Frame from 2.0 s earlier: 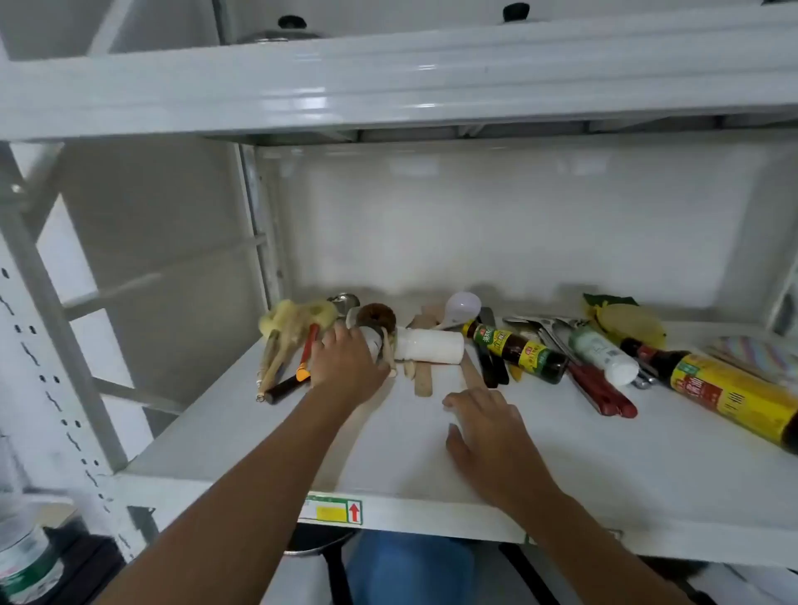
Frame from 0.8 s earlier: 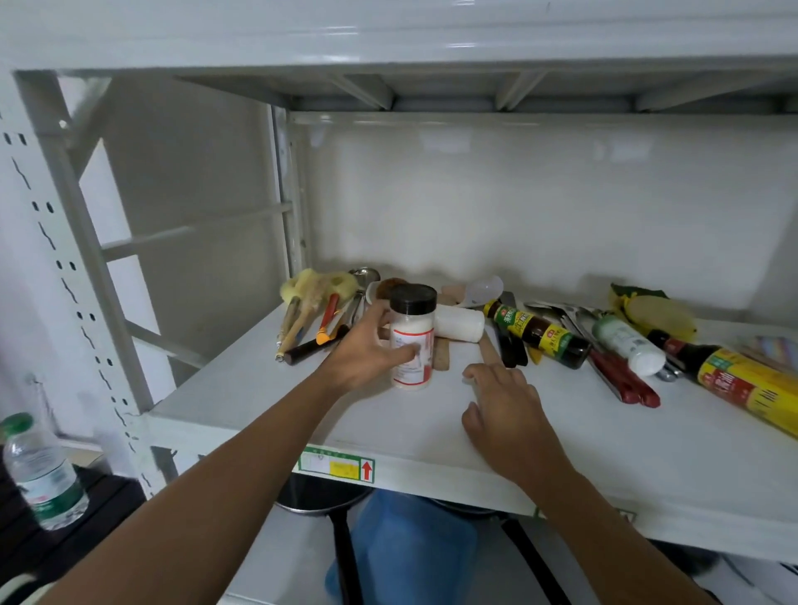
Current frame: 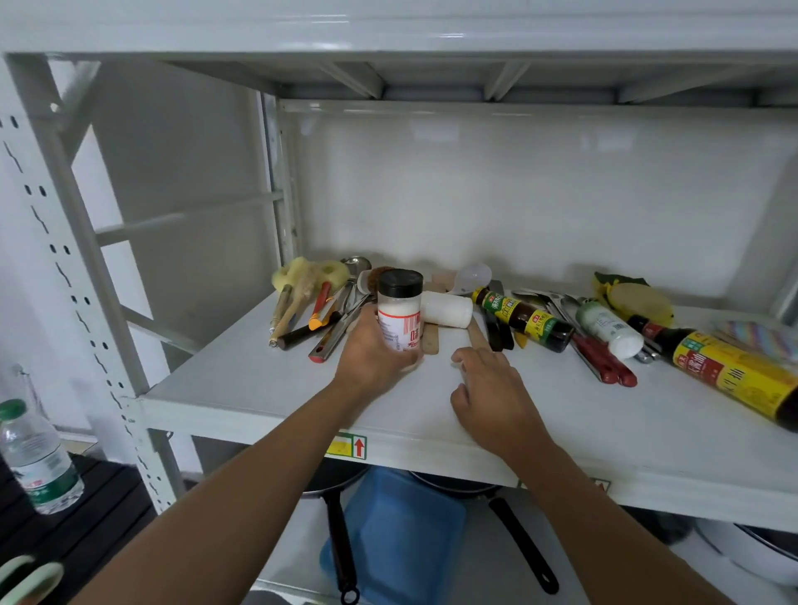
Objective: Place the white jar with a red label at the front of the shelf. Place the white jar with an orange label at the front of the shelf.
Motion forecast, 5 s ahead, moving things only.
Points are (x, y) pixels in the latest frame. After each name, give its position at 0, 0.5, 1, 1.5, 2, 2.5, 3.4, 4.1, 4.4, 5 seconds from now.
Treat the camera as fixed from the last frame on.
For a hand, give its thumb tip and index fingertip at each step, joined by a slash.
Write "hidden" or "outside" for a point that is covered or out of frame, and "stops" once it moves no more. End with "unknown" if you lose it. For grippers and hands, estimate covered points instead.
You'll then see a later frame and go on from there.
white jar with red label and black lid: (399, 317) (388, 328) (371, 335) (371, 334) (371, 333) (369, 336) (370, 333) (377, 338) (369, 330) (370, 334)
white jar with orange label: (444, 309) (444, 309) (444, 309) (444, 309) (444, 309) (444, 309) (429, 304) (431, 302) (442, 307) (462, 345)
left hand: (425, 355)/(393, 315) (407, 380)/(378, 322) (380, 388)/(368, 333) (384, 387)/(374, 335) (385, 387)/(373, 336) (386, 389)/(373, 338) (378, 376)/(361, 331) (384, 390)/(370, 339) (388, 386)/(366, 333) (390, 390)/(374, 339)
right hand: (463, 381)/(454, 353) (465, 383)/(456, 358) (467, 386)/(458, 362) (468, 385)/(461, 354) (489, 394)/(446, 357) (483, 393)/(449, 360) (435, 319)/(431, 285) (433, 318)/(437, 293) (433, 328)/(449, 294) (439, 364)/(463, 333)

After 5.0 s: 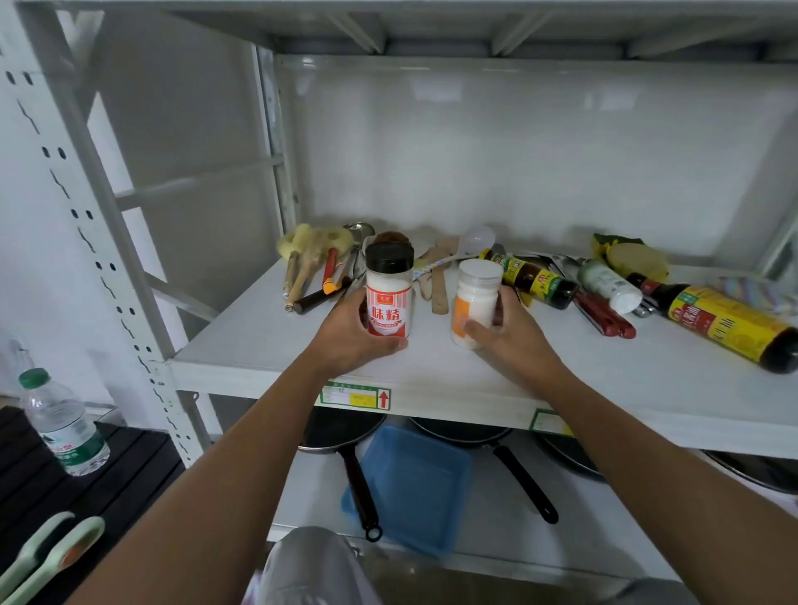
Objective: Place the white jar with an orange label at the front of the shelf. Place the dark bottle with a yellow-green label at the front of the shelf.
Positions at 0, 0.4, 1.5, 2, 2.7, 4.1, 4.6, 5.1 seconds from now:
dark bottle with yellow-green label: (532, 279) (532, 279) (532, 279) (532, 279) (532, 279) (532, 279) (518, 270) (517, 270)
right hand: (458, 319)/(478, 291) (457, 331)/(484, 295) (446, 341)/(468, 302) (444, 340)/(469, 299) (447, 341)/(467, 301) (492, 343)/(494, 313) (537, 286)/(527, 262) (529, 287)/(530, 258)

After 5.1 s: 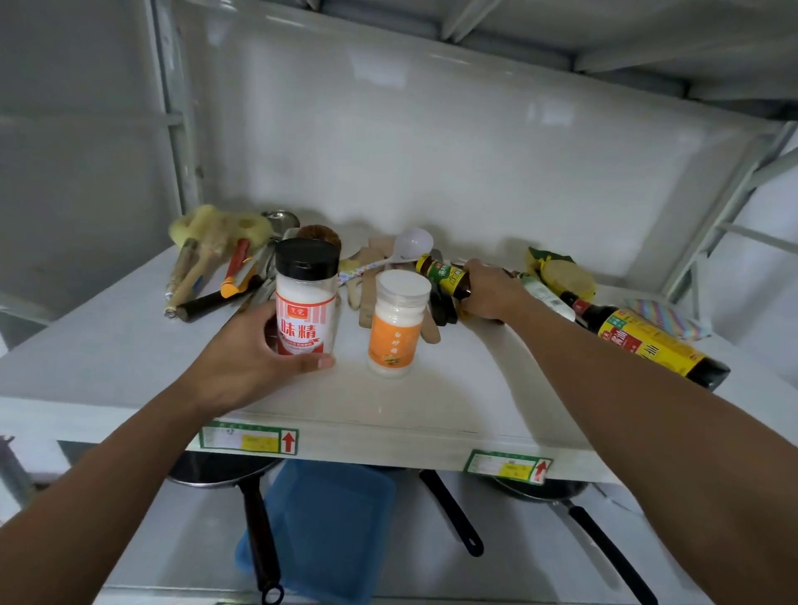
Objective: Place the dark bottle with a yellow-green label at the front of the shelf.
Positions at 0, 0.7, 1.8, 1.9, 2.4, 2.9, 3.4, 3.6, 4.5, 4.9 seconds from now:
dark bottle with yellow-green label: (454, 281) (490, 285) (492, 312) stops
left hand: (334, 359)/(315, 307) (336, 359)/(311, 305) (335, 357)/(305, 302) (333, 358)/(303, 301) (329, 366)/(302, 302) (329, 365)/(300, 300) (329, 367)/(299, 302) (330, 367)/(297, 302) stops
right hand: (466, 300)/(468, 268) (470, 306)/(486, 288) (451, 367)/(478, 328) (446, 372)/(474, 332) stops

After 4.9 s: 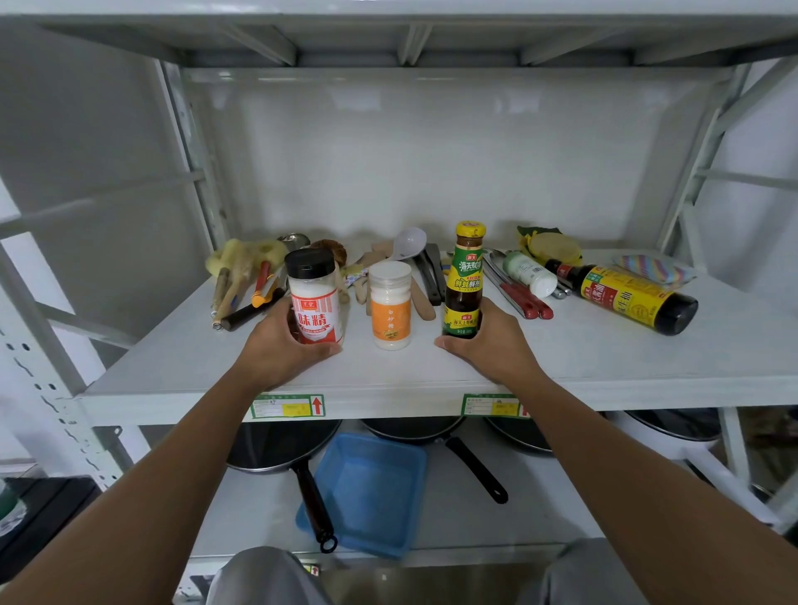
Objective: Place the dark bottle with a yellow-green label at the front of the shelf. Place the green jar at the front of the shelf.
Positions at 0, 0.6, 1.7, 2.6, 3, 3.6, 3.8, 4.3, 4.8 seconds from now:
green and white jar: (530, 273) (530, 273) (522, 265) (531, 306) stops
left hand: (343, 345)/(309, 300) (344, 352)/(315, 303) (345, 352)/(325, 304) (341, 348)/(317, 298) stops
right hand: (436, 338)/(460, 306) (436, 347)/(460, 311) (514, 276)/(536, 265) (523, 321)/(524, 290) (513, 325)/(544, 288) (518, 332)/(548, 285) (514, 335)/(537, 292) (504, 345)/(526, 305) (512, 343)/(532, 301)

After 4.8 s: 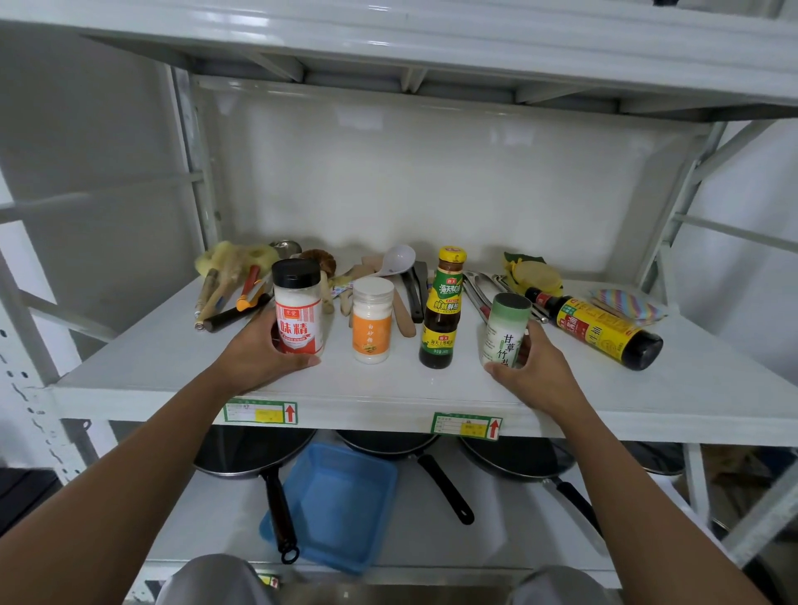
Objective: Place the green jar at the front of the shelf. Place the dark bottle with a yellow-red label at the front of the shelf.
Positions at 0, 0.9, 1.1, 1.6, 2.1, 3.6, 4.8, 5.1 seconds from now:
large dark bottle with yellow-red label: (594, 327) (594, 327) (594, 327) (594, 327) (583, 316) (611, 307) (591, 298) (593, 301)
left hand: (322, 359)/(303, 307) (321, 370)/(287, 317) (303, 347)/(267, 319) (513, 373)/(511, 356) (599, 397)/(589, 380) (566, 379)/(572, 375) (571, 380)/(565, 323) (564, 377)/(567, 340)
right hand: (486, 365)/(509, 326) (482, 369)/(507, 323) (495, 363)/(534, 300) (583, 358)/(581, 321) (582, 337)/(603, 302) (588, 322)/(622, 305) (564, 362)/(578, 340) (563, 366)/(573, 346)

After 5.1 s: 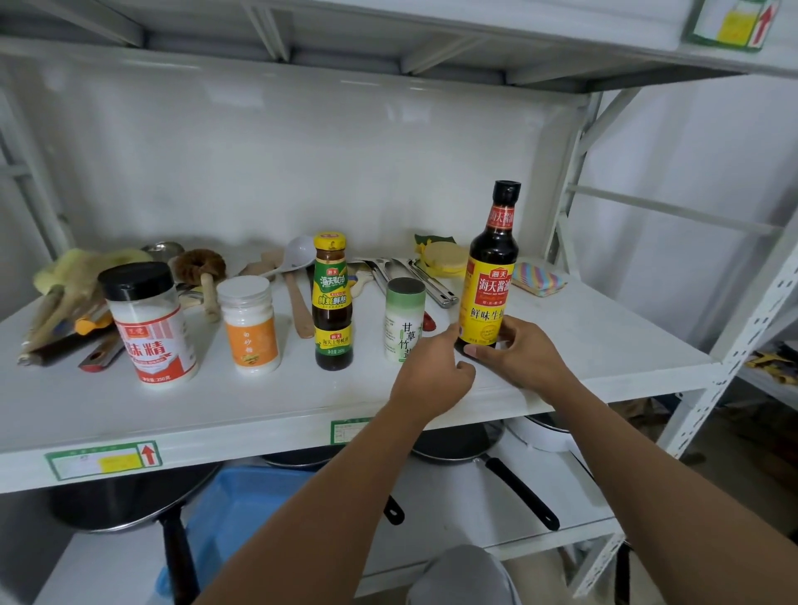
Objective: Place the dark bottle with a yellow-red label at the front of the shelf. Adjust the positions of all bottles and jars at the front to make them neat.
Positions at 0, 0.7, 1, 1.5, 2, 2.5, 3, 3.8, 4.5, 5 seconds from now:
left hand: (465, 358)/(466, 318) (455, 349)/(457, 332) (455, 352)/(455, 335) (449, 375)/(448, 332) (257, 426)/(270, 409) (177, 368)/(113, 335) (193, 372)/(155, 344) (180, 378)/(140, 345) (211, 405)/(173, 423) (229, 406)/(204, 419)
right hand: (466, 345)/(476, 322) (464, 343)/(469, 319) (464, 342)/(470, 319) (473, 350)/(503, 313) (360, 383)/(343, 369) (249, 370)/(270, 341) (241, 363)/(279, 313) (250, 368)/(271, 318) (334, 364)/(359, 329) (316, 353)/(339, 332)

